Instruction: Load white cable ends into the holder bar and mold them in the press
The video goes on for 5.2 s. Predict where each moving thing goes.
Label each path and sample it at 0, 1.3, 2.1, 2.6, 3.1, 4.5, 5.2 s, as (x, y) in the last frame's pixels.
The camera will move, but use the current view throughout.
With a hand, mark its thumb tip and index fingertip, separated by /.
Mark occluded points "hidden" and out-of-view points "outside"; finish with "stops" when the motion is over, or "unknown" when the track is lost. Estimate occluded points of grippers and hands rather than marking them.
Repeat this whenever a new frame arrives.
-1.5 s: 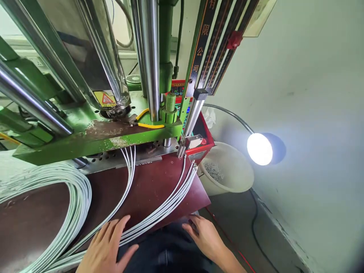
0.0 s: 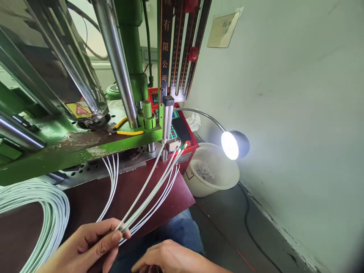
bunch of white cables with metal connectors: hidden (162, 224) (162, 231) (164, 233) (156, 237) (154, 243) (160, 245)
flat metal holder bar: (133, 168) (133, 168) (133, 168) (133, 168) (127, 169) (144, 204) (149, 204)
right hand: outside (150, 221)/(144, 230) (148, 216)/(147, 195) (144, 224)/(132, 204) (126, 175)/(127, 171) (148, 208)/(139, 201) (155, 207)/(146, 200)

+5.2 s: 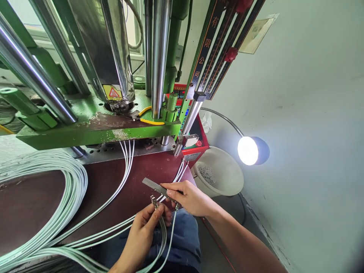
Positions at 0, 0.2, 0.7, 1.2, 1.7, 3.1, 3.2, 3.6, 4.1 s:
bunch of white cables with metal connectors: (163, 231) (162, 228) (162, 236) (161, 239) (164, 232) (163, 236) (163, 236) (167, 230) (166, 231)
left hand: (167, 206)/(171, 210) (159, 201)/(165, 204) (164, 202)/(166, 215) (168, 205)/(162, 219) (159, 202)/(163, 200) (164, 197)/(159, 216) (165, 197)/(160, 214) (158, 199)/(162, 200) (161, 196)/(157, 215)

